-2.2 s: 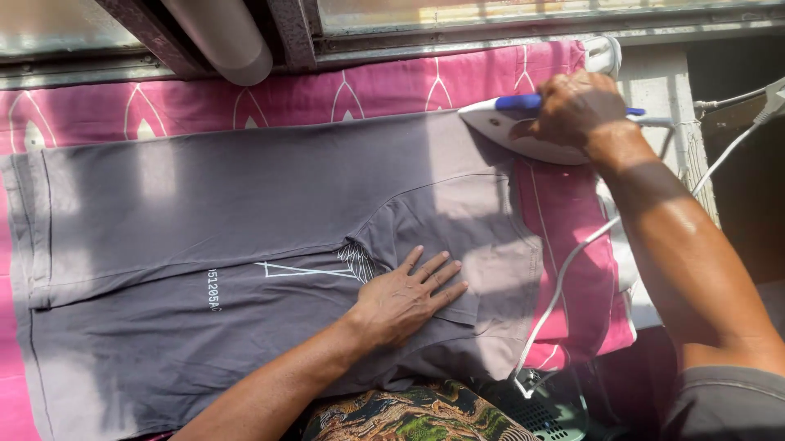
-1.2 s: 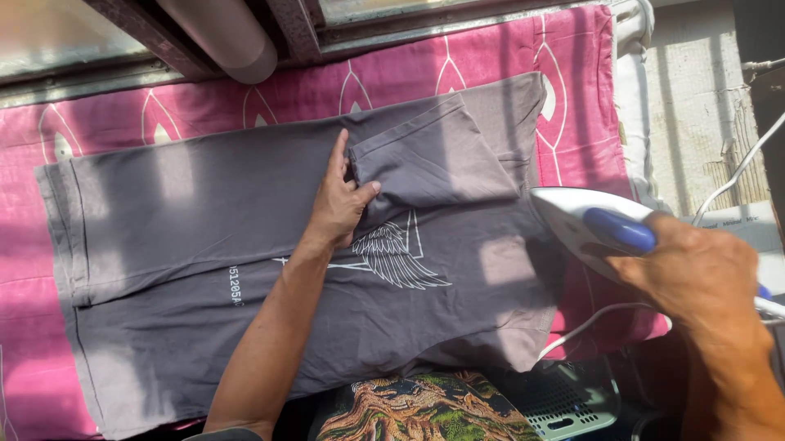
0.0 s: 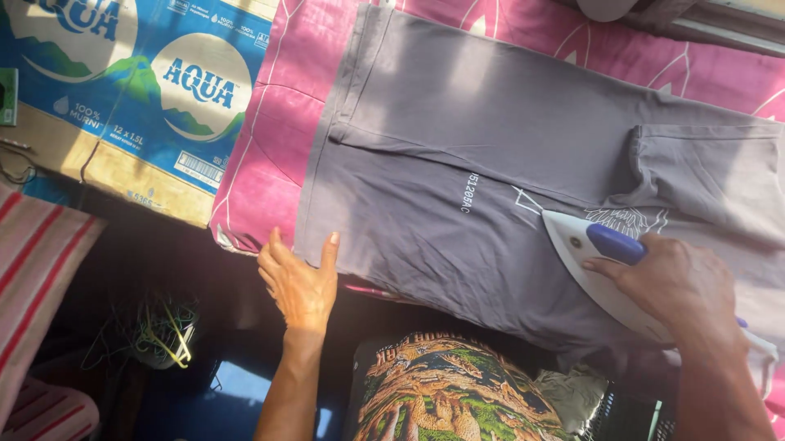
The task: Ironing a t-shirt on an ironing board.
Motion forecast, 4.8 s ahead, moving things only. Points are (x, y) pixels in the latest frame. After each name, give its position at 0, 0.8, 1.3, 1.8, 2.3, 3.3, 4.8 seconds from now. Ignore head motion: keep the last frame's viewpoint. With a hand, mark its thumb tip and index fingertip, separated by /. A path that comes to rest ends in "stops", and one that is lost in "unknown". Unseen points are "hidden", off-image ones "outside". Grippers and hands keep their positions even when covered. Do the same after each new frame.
white and blue iron: (619, 272) (425, 182) (404, 172) (369, 175) (321, 224) (435, 274) (768, 360)
grey t-shirt with wing print: (540, 202) (517, 175) (522, 172) (530, 173) (544, 208) stops
left hand: (342, 238)/(284, 231) (268, 235)/(267, 226) (273, 229)/(268, 229) (277, 237)/(272, 228) (186, 175)/(180, 171) (291, 179)/(309, 162) (603, 372)/(636, 318)
right hand: (592, 263)/(642, 271) (394, 176)/(434, 162) (375, 165)/(416, 165) (339, 187)/(374, 170) (308, 229)/(319, 233) (409, 291)/(429, 277) (754, 335)/outside

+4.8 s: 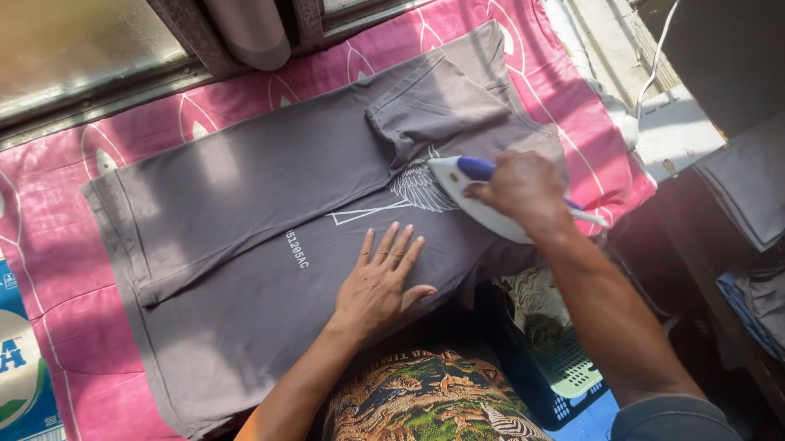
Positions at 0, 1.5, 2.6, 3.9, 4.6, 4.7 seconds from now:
white and blue iron: (493, 196) (474, 203) (570, 184) (377, 269) (396, 216) (360, 229)
left hand: (430, 292)/(415, 240) (370, 312)/(358, 272) (346, 310)/(305, 280) (189, 351)/(141, 339) (175, 360)/(122, 343) (166, 363)/(122, 347)
right hand: (472, 190)/(508, 178) (458, 221)/(493, 199) (579, 192)/(577, 177) (375, 290)/(384, 261) (366, 230)/(403, 201) (332, 244)/(371, 211)

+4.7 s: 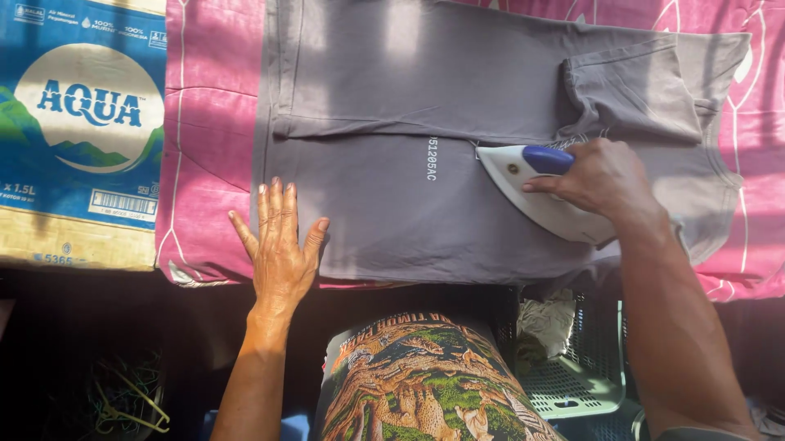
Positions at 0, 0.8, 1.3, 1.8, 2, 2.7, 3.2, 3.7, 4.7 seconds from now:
white and blue iron: (554, 190) (496, 243) (508, 244) (426, 218) (362, 255) (523, 274) (637, 271) (696, 220) outside
grey t-shirt with wing print: (491, 147) (491, 147) (491, 147) (491, 147) (491, 147) (491, 147) (491, 147) (491, 147) (498, 166)
left hand: (326, 223)/(290, 187) (285, 212)/(282, 195) (229, 240)/(216, 210) (175, 274)/(152, 239) (153, 275)/(137, 245) (376, 206)/(370, 168) (424, 215)/(402, 170) (459, 223)/(430, 171) (625, 133)/(596, 91)
right hand: (523, 191)/(568, 177) (470, 262)/(502, 244) (475, 261)/(520, 264) (392, 234)/(435, 227) (353, 284)/(354, 274) (484, 287)/(504, 295) (599, 260)/(631, 264) (675, 198)/(710, 214) outside

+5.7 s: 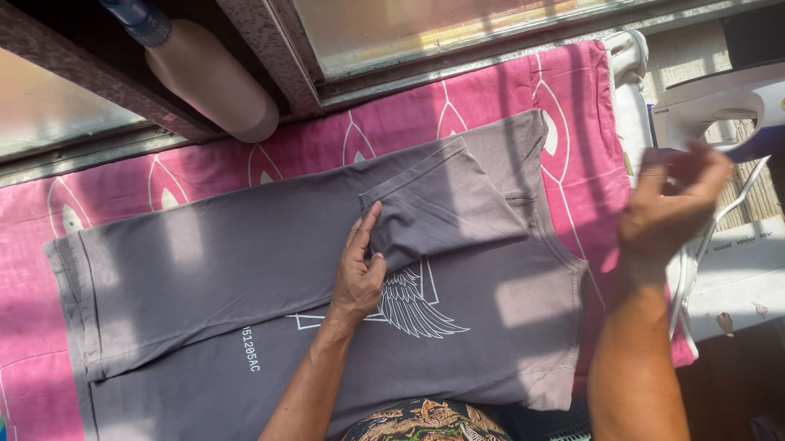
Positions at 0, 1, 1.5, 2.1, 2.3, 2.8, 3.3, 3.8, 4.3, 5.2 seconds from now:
grey t-shirt with wing print: (319, 300) (301, 304) (306, 301) (313, 289) (313, 289) (313, 289) (316, 288) (319, 306) stops
left hand: (378, 262)/(379, 207) (373, 256)/(370, 199) (407, 255)/(428, 219) (408, 261)/(436, 227) (415, 274)/(422, 227) (417, 251)/(438, 211) (411, 248)/(440, 217) (433, 283)/(425, 235) (381, 345)/(351, 295) (385, 250)/(351, 229)
right hand: (645, 154)/(685, 145) (465, 163)/(488, 146) (511, 213)/(515, 204) (450, 232)/(457, 191) (466, 246)/(497, 192) (504, 250)/(536, 219) (542, 221)/(544, 212) (479, 271)/(515, 217) (521, 311)/(567, 270) (523, 183)/(536, 170)

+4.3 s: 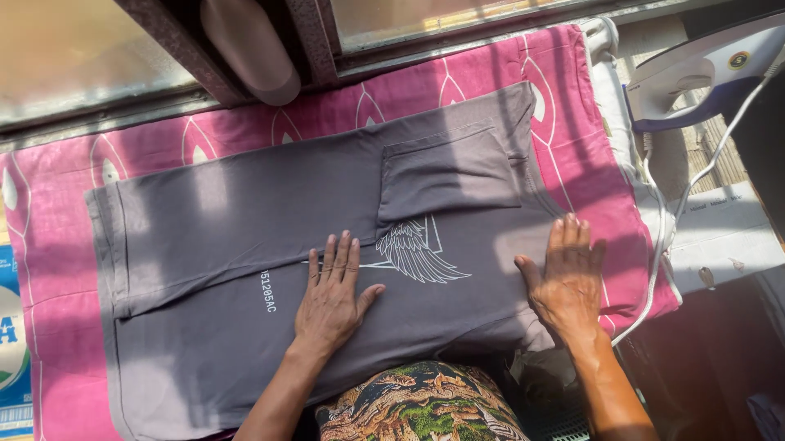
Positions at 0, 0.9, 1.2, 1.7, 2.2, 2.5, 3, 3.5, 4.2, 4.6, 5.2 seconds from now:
white and blue iron: (702, 83) (702, 83) (702, 83) (702, 83) (702, 83) (702, 83) (702, 83) (679, 85) (477, 147) (404, 171) (349, 228)
left hand: (384, 288)/(357, 241) (391, 201)/(361, 183) (390, 164)/(374, 168) (363, 158)/(358, 163) (425, 209)/(415, 169) (402, 213)/(421, 179) (411, 234)/(409, 197) (426, 243)/(402, 200) (312, 217)/(291, 178) (138, 250)/(110, 217) (138, 243)/(109, 215)
right hand: (514, 261)/(557, 223) (517, 146)/(530, 136) (475, 130)/(487, 126) (452, 115)/(461, 113) (490, 138)/(498, 136) (468, 151)/(478, 130) (601, 147)/(652, 120) (707, 81)/(696, 74) (461, 154)/(493, 127) (397, 198)/(419, 165) (338, 240)/(363, 210)

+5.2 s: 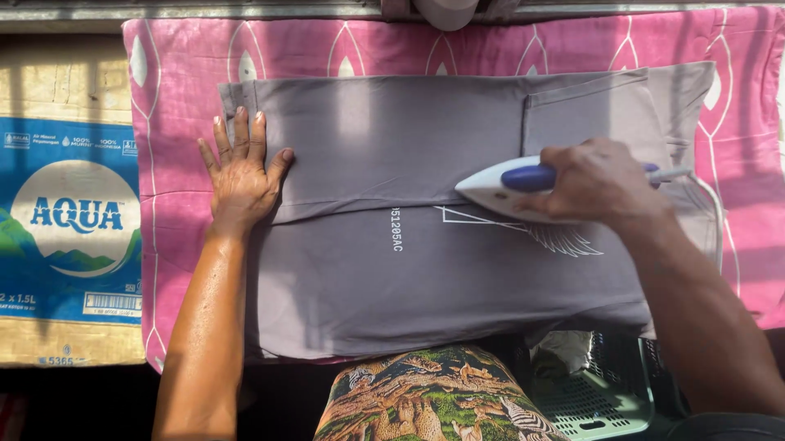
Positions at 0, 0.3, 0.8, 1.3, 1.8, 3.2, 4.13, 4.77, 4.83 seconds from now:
white and blue iron: (546, 190) (422, 250) (742, 259) (680, 239) (330, 259) (540, 286) outside outside outside
left hand: (292, 155)/(259, 115) (299, 143)/(281, 108) (307, 158)/(281, 118) (285, 158)/(268, 122) (250, 141)/(254, 122) (349, 284)/(311, 243) (368, 299)/(317, 266) (275, 318)/(265, 306) (294, 329)/(275, 309)
right hand: (525, 200)/(554, 173) (397, 273)/(421, 238) (703, 227)/(758, 246) (653, 226)/(699, 227) (302, 278)/(336, 250) (509, 308)/(545, 285) (773, 273)/outside outside outside

